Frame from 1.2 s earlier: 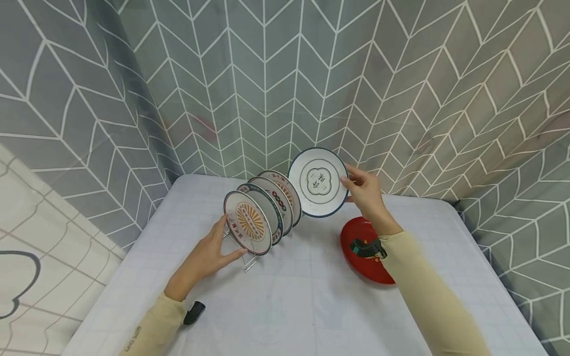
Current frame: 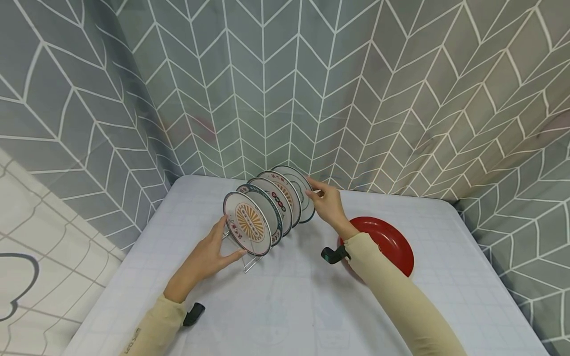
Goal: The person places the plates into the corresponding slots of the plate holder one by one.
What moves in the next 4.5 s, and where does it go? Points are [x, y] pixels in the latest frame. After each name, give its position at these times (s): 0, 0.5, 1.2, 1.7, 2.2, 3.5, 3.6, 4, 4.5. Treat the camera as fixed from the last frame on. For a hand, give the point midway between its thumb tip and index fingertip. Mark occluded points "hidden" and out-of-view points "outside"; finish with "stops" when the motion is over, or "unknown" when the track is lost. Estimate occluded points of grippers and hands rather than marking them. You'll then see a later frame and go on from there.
red plate with gold characters: [379, 248] [379, 248] [379, 248] [379, 248] [379, 248] [376, 247] [376, 247] [378, 235] [359, 192]
right hand: [305, 184] [298, 183] [300, 182] [317, 187] [354, 212] [410, 248] [410, 245] [413, 231] [392, 184]

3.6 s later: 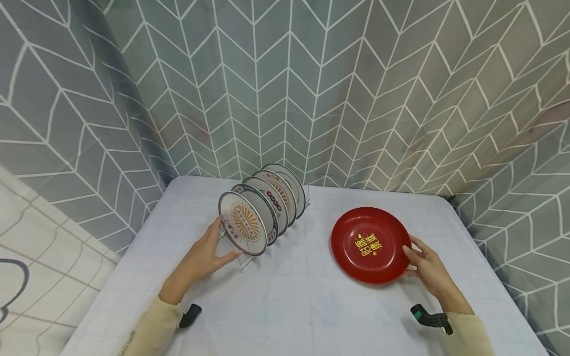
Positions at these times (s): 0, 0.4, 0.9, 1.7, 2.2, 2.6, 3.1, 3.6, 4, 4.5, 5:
red plate with gold characters: [371, 244] [372, 233] [353, 190] [309, 172] [293, 169] stops
right hand: [406, 242] [408, 227] [386, 181] [327, 159] [307, 163] [306, 162] [305, 174] [301, 175] [303, 177] [294, 197] [249, 241]

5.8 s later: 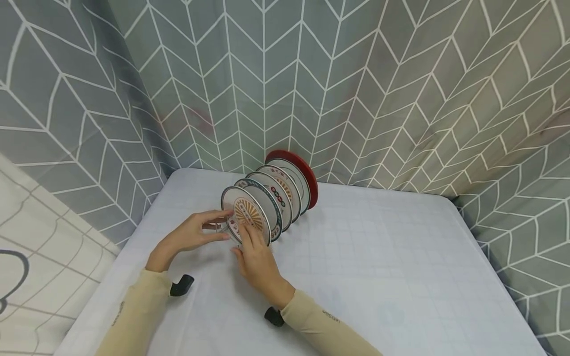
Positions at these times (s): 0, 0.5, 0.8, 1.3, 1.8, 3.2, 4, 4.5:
wire plate rack with patterned plates: [265, 212] [267, 212] [270, 213] [279, 216] [286, 218] [288, 222] stops
left hand: [226, 226] [228, 229] [233, 235] [247, 250] [261, 261] [271, 272] stops
right hand: [232, 237] [235, 238] [243, 241] [260, 253] [280, 263] [291, 272] stops

